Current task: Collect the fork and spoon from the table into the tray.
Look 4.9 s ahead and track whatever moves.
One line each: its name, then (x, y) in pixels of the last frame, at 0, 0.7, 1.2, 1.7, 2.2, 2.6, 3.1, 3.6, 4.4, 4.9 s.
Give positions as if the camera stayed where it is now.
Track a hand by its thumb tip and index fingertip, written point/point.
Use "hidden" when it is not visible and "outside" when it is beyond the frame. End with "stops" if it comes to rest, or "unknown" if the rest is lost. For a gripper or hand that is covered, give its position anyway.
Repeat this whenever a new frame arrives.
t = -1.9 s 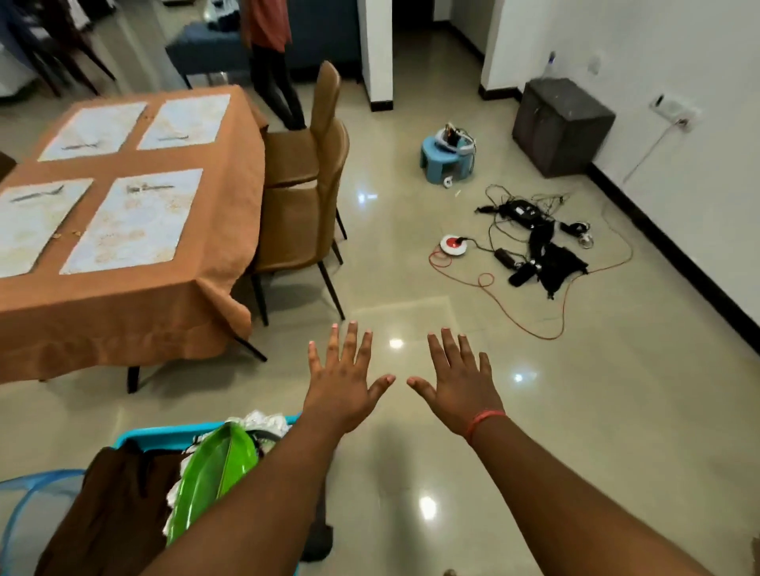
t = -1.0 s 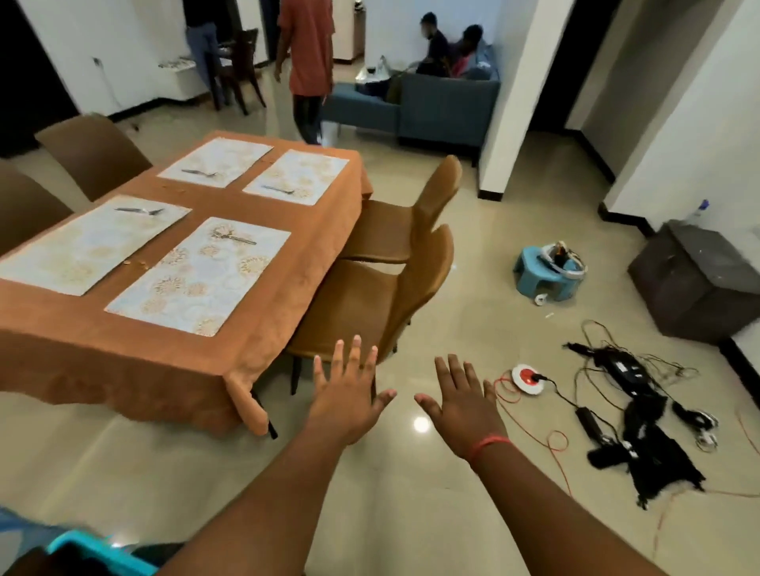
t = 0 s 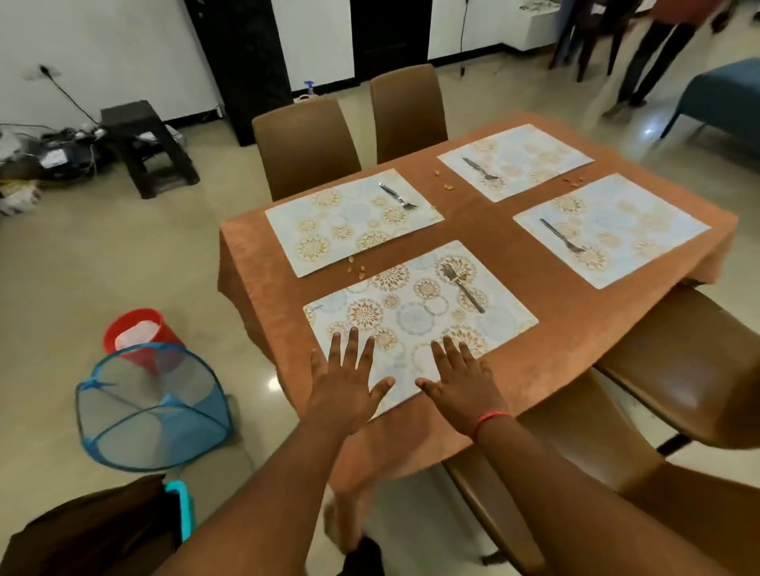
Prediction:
silver fork: (463, 289) (463, 289) (458, 279) (451, 278) (442, 315) (612, 399) outside outside outside outside
left hand: (391, 375)/(369, 333) (346, 315)/(329, 290) (356, 313)/(340, 293) (372, 300)/(358, 282) (445, 300)/(454, 307) (623, 387)/(636, 404) outside outside outside outside
right hand: (419, 375)/(436, 338) (407, 291)/(427, 277) (456, 280)/(468, 277) (450, 279)/(456, 283) (445, 315)/(442, 317) (685, 412)/(675, 422) outside outside outside outside

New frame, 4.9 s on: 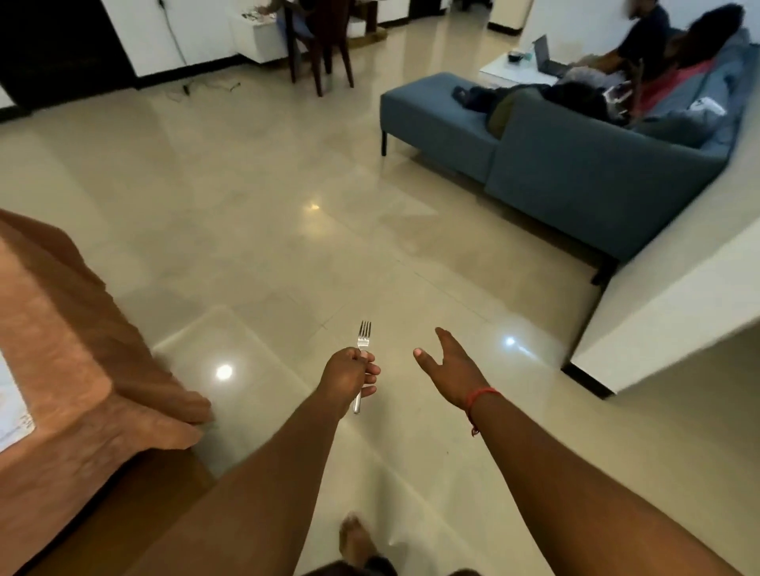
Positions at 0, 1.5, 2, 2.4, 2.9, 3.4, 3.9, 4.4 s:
silver fork: (361, 365) outside outside outside outside outside outside outside
left hand: (360, 359)/(372, 361) outside outside outside outside outside outside outside
right hand: (417, 347)/(438, 326) outside outside outside outside outside outside outside

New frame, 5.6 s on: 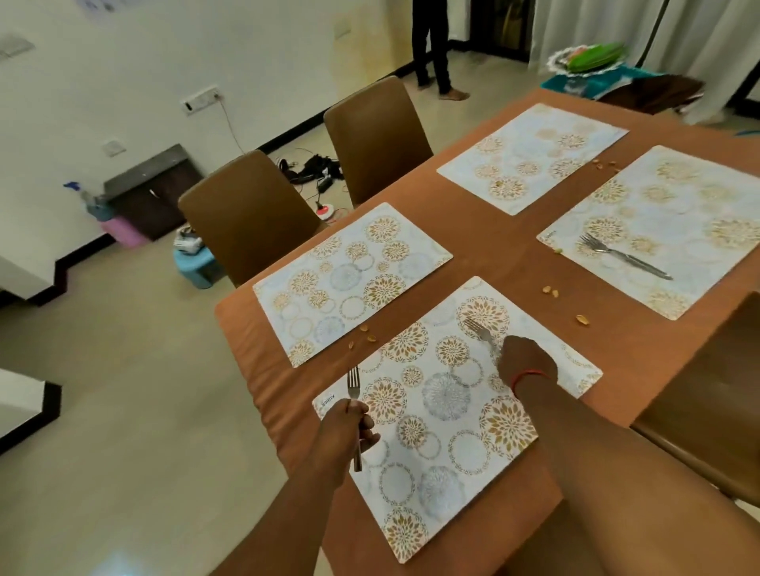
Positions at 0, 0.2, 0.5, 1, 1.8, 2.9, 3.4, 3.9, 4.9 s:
silver fork: (355, 417) (365, 418) (423, 418) outside hidden hidden outside outside outside
silver fork: (355, 417) (365, 418) (423, 418) outside hidden hidden outside outside outside
silver fork: (495, 344) (465, 378) (437, 420) outside hidden hidden outside outside outside
left hand: (355, 405)/(368, 415) (367, 404)/(379, 414) (424, 413)/(438, 419) outside unknown
right hand: (505, 351)/(507, 349) (468, 376)/(466, 385) (431, 422)/(428, 432) outside unknown

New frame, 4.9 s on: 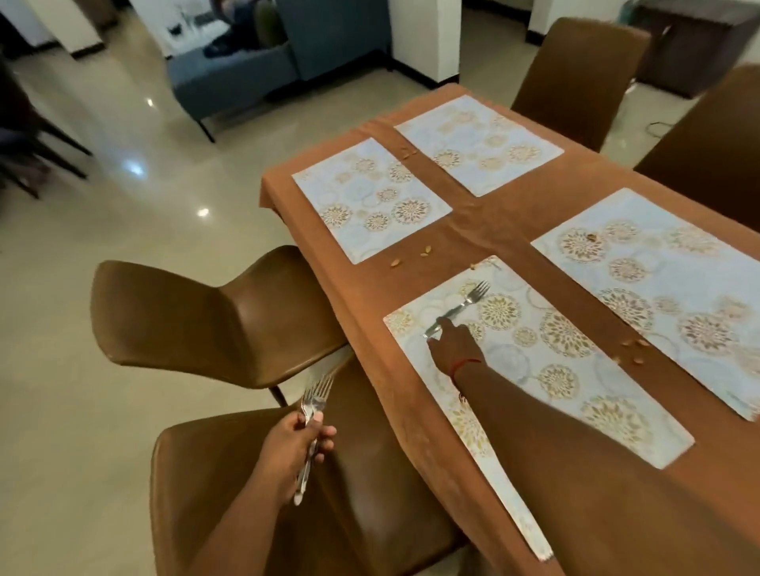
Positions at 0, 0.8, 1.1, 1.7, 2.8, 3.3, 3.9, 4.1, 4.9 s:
silver fork: (310, 436) (353, 427) (452, 497) outside hidden hidden hidden hidden outside
silver fork: (310, 436) (353, 427) (452, 497) outside hidden hidden hidden hidden outside
silver fork: (310, 436) (353, 427) (452, 497) outside hidden hidden hidden hidden outside
silver fork: (456, 310) (454, 349) (487, 464) outside hidden hidden hidden outside outside
left hand: (320, 418)/(325, 416) (362, 409)/(368, 410) (468, 475)/(474, 503) outside unknown
right hand: (431, 338)/(440, 321) (459, 371)/(460, 364) (477, 501)/(486, 502) unknown

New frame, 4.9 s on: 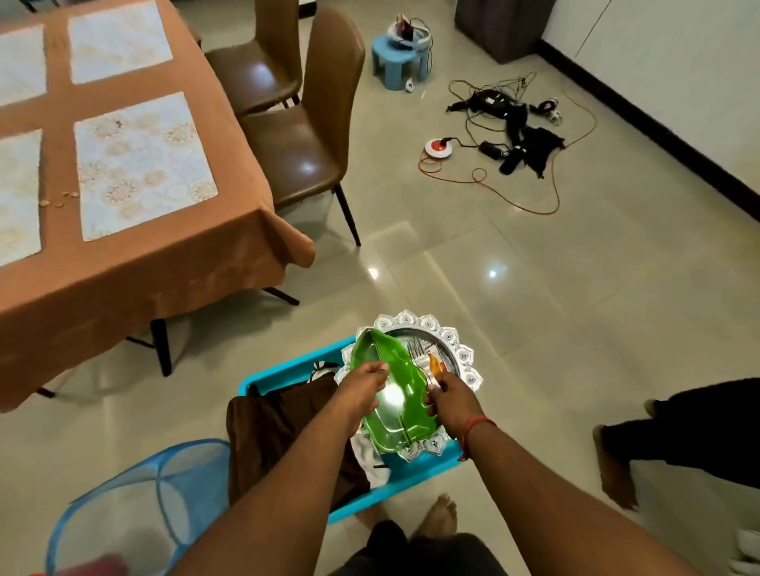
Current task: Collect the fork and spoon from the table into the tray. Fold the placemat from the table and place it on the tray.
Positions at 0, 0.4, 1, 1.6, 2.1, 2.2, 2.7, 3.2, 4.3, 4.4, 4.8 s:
silver fork: (430, 374) (445, 367) (433, 370) (429, 368) (430, 372) (432, 377) (444, 387) (444, 387) hidden hidden hidden
silver fork: (430, 374) (445, 367) (433, 370) (429, 368) (430, 372) (432, 377) (444, 387) (444, 387) hidden hidden hidden
silver fork: (430, 374) (445, 367) (433, 370) (429, 368) (430, 372) (432, 377) (444, 387) (444, 387) hidden hidden hidden
silver fork: (430, 374) (445, 367) (433, 370) (429, 368) (430, 372) (432, 377) (444, 387) (444, 387) hidden hidden hidden
green leaf-shaped plate: (393, 390) (395, 388) (394, 387) (396, 387) (399, 384) (399, 383) (412, 387) (427, 411) hidden hidden hidden
left hand: (388, 370)/(390, 365) (378, 380)/(377, 377) (385, 381)/(382, 377) (385, 382)/(379, 381) (391, 376)/(382, 376) (393, 377)/(384, 375) (407, 365)/(387, 353) (438, 269)/(402, 221) outside outside outside
right hand: (433, 390)/(429, 393) (452, 388)/(443, 384) (442, 381)/(441, 383) (443, 379)/(440, 376) (443, 375)/(440, 374) (444, 374)/(442, 372) (451, 353)/(454, 351) (464, 275)/(476, 220) outside outside outside

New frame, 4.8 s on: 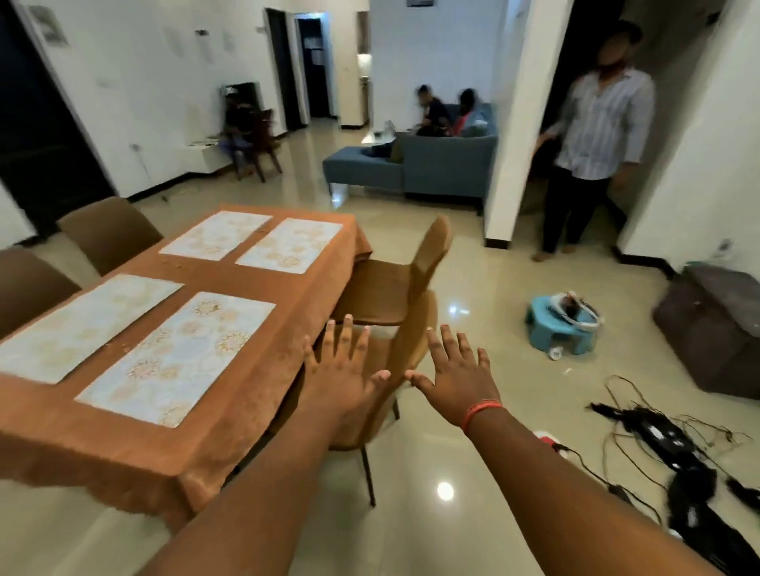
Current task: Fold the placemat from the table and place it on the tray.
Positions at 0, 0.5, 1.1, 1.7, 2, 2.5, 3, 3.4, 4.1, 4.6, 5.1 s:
white placemat with gold floral pattern: (184, 353) (184, 353) (184, 353) (184, 353) (184, 353) (184, 353) (184, 353) (184, 357) (186, 370) (191, 337) (235, 292)
peanut: hidden hidden (204, 305) (204, 305) (200, 302) (140, 325) (127, 342) stops
left hand: (384, 364)/(364, 323) (277, 346)/(240, 325) (146, 344)/(111, 335) (131, 339)/(101, 342) (122, 344)/(97, 356) (114, 374)/(82, 373) (90, 396)/(62, 403) (91, 408)/(94, 413) (110, 384)/(99, 416) (133, 375)/(129, 399) (188, 323)/(197, 339)
right hand: (411, 368)/(431, 327) (310, 325)/(314, 294) (193, 326)/(202, 303) (190, 323)/(202, 308) (207, 308)/(203, 305) (144, 322)/(140, 325) (200, 301)/(210, 292) (208, 301)/(222, 292) (210, 308)/(220, 307) (238, 266)/(234, 265) (281, 219)/(274, 211)

